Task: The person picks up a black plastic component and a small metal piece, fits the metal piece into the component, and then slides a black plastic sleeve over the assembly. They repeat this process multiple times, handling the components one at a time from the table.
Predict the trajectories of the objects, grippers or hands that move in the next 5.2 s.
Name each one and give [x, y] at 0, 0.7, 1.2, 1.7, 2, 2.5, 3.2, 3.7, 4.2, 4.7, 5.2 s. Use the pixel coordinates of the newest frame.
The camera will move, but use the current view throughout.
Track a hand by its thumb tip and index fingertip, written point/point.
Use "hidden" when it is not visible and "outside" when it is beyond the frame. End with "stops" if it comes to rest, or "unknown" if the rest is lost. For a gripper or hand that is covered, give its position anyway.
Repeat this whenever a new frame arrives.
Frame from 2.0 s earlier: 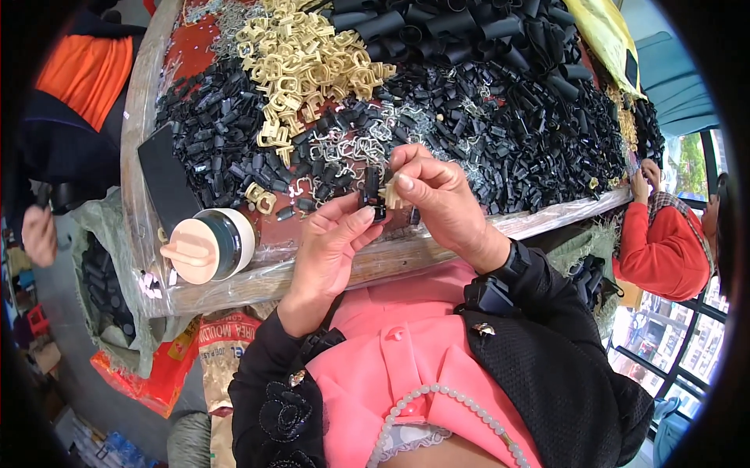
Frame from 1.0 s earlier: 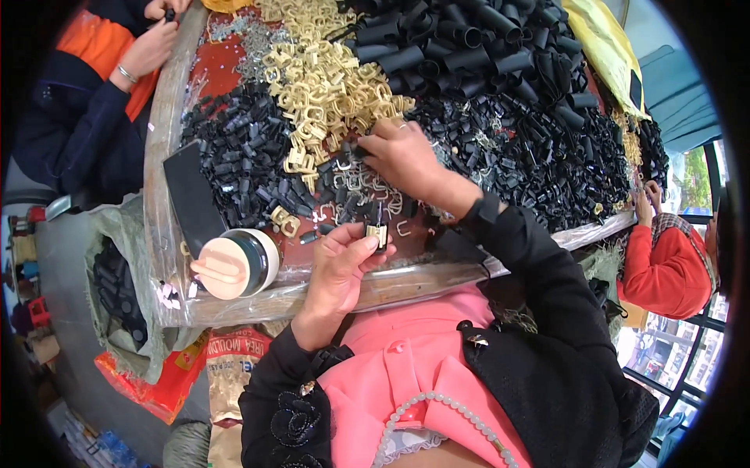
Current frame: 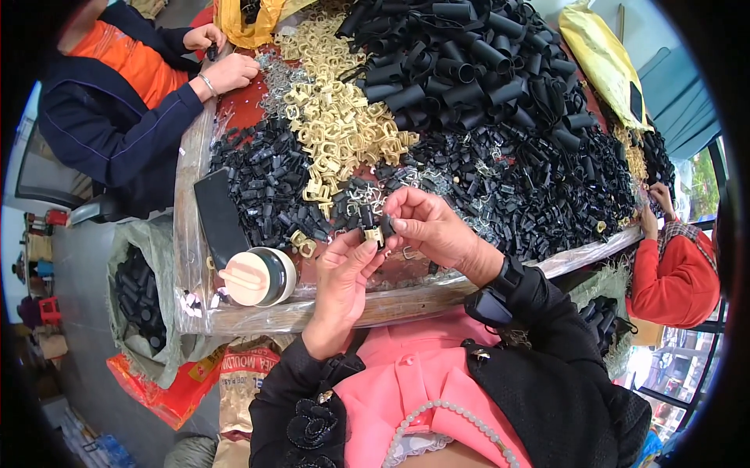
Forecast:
black plastic component: [369, 223] [387, 244] [393, 243] [395, 253] [392, 238] [390, 238] [389, 250] [397, 253] [396, 246] [401, 261] hidden
black plastic sleeve: hidden hidden hidden hidden hidden hidden [499, 105] [532, 113] [420, 239] [419, 256] [421, 268]
left hand: [372, 242]/[372, 230] [384, 251]/[386, 237] [387, 248]/[398, 239] [387, 248]/[401, 245] [376, 246]/[390, 244] [379, 248]/[390, 241] [379, 260]/[391, 252] [386, 258]/[398, 250] [384, 256]/[394, 245] [391, 262]/[401, 251] [403, 275]/[408, 262]
right hand: [397, 221]/[387, 211] [398, 245]/[396, 235] [405, 247]/[398, 232] [402, 253]/[395, 238] [437, 158]/[434, 141] [469, 113]/[476, 87] [492, 106]/[504, 87] [545, 95]/[529, 88] [414, 226]/[409, 225] [413, 250]/[412, 249] [412, 257]/[413, 259]

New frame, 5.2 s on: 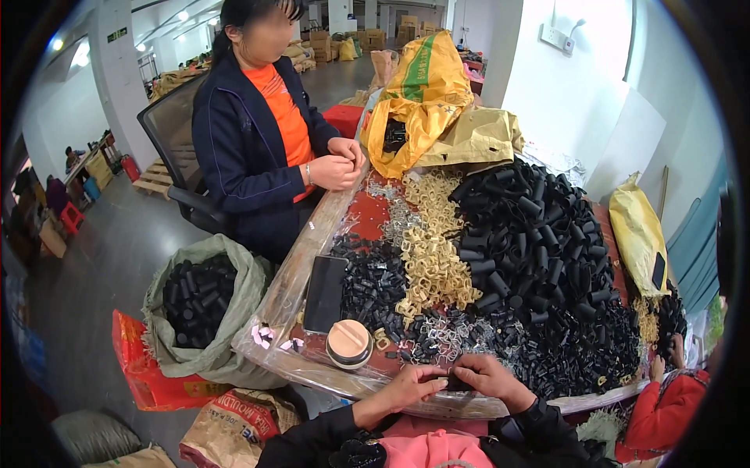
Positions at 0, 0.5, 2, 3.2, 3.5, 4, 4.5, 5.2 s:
black plastic sleeve: [459, 381] [455, 377] [458, 367] [503, 390] [603, 427] hidden hidden hidden
black plastic component: hidden hidden hidden hidden hidden hidden [509, 358] [401, 358]
left hand: [446, 383]/[450, 377] [447, 373]/[449, 369] [448, 362]/[449, 342] [499, 391]/[503, 371] [505, 396]/[513, 380] [491, 392]/[496, 380] [482, 383]/[486, 368] [417, 361]/[415, 355]
right hand: [457, 371]/[455, 374] [458, 363]/[458, 369] [492, 345]/[450, 336] [489, 404]/[507, 368] [591, 433]/[608, 415] [567, 375]/[572, 359] [512, 369]/[513, 359] [460, 369]/[459, 362]

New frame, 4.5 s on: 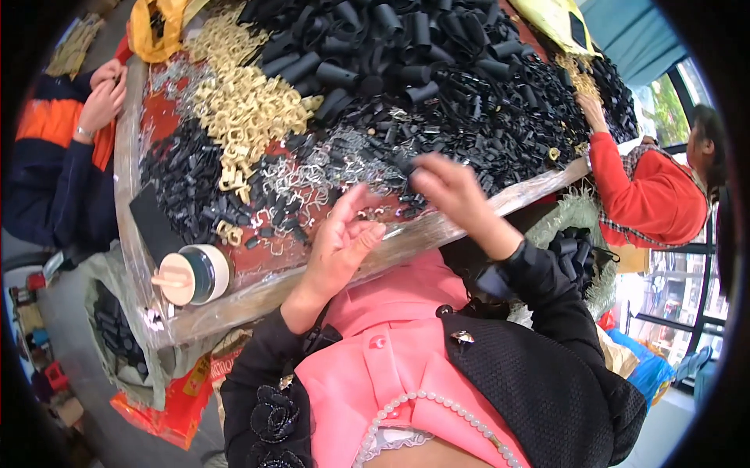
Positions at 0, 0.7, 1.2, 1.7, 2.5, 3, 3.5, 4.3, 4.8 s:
black plastic component: [404, 166] [260, 245] [267, 239] [272, 232] [287, 223] [289, 227] [288, 218] [316, 229] [314, 236]
small metal hook: hidden hidden hidden hidden hidden [307, 217] [322, 218] hidden hidden
left hand: [377, 224]/[375, 196] [277, 238]/[275, 229] [283, 233]/[280, 225] [291, 229]/[290, 219] [306, 220]/[304, 213] [306, 220]/[304, 213] [280, 221]/[293, 199] [303, 234]/[325, 223] [309, 241]/[328, 231]
right hand: [415, 180]/[412, 165] [345, 210]/[339, 203] [319, 194]/[322, 187] [320, 190]/[323, 185] [315, 228]/[318, 219] [318, 227]/[322, 222] [319, 205]/[325, 208] [331, 233]/[323, 230] [330, 243]/[325, 237]

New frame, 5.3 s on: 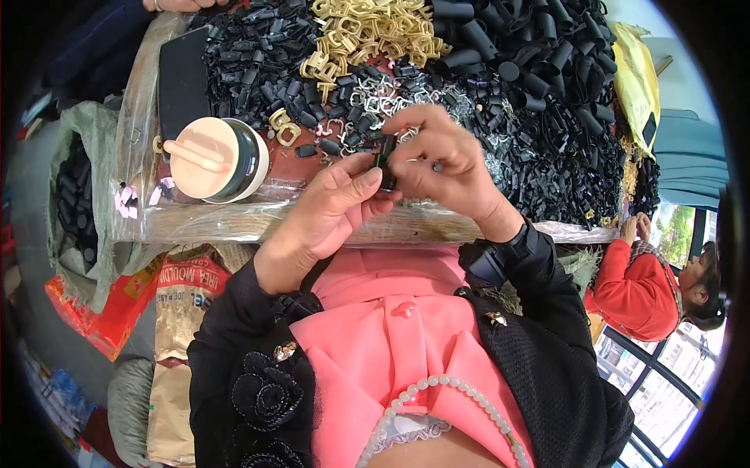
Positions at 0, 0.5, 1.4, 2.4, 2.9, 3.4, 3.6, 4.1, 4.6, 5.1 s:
black plastic component: [386, 163] [377, 162] [384, 149] [389, 159] [385, 166] [355, 205] [344, 194] [354, 152] [365, 150] [379, 160]
small metal spring: hidden hidden [397, 162] [397, 173] [391, 181] hidden hidden hidden hidden hidden
beige plastic clip: [288, 133] [288, 133] [288, 133] [288, 133] [288, 133] [288, 133] [302, 125] [372, 151] [379, 162] [387, 175]
left hand: [374, 170]/[393, 163] [366, 171]/[382, 162] [371, 162]/[387, 153] [378, 169]/[392, 160] [378, 177]/[390, 166] [345, 222]/[358, 204] [334, 216]/[349, 196] [344, 176]/[355, 149] [357, 170]/[368, 151] [368, 176]/[380, 164]
right hand: [402, 175]/[400, 161] [405, 104]/[410, 104] [404, 167]/[400, 173] [409, 174]/[415, 167] [403, 188]/[408, 175] [327, 147]/[314, 136] [319, 134]/[311, 127] [383, 131]/[380, 145] [395, 176]/[395, 158] [402, 165]/[408, 165]

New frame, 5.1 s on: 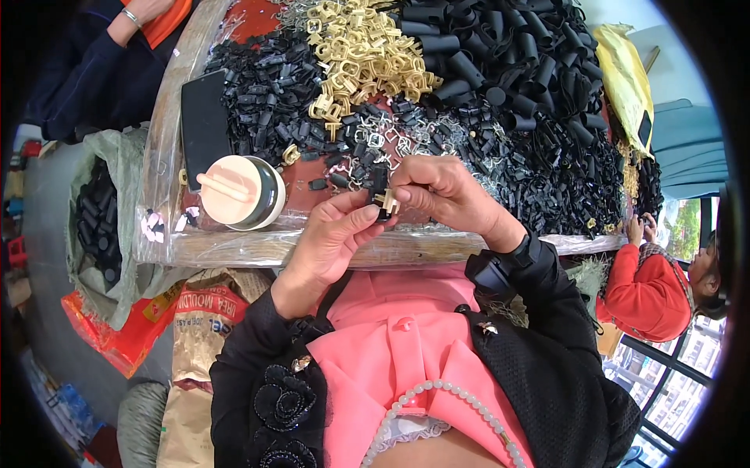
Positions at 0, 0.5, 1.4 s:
black plastic component: [380, 191] [361, 187] [360, 238]
beige plastic clip: [386, 204] [362, 197] [356, 260]
left hand: [370, 206]/[381, 194] [354, 199]/[368, 194] [344, 250]/[359, 226]
right hand: [398, 194]/[404, 193] [392, 191]/[398, 183] [359, 227]/[346, 218]

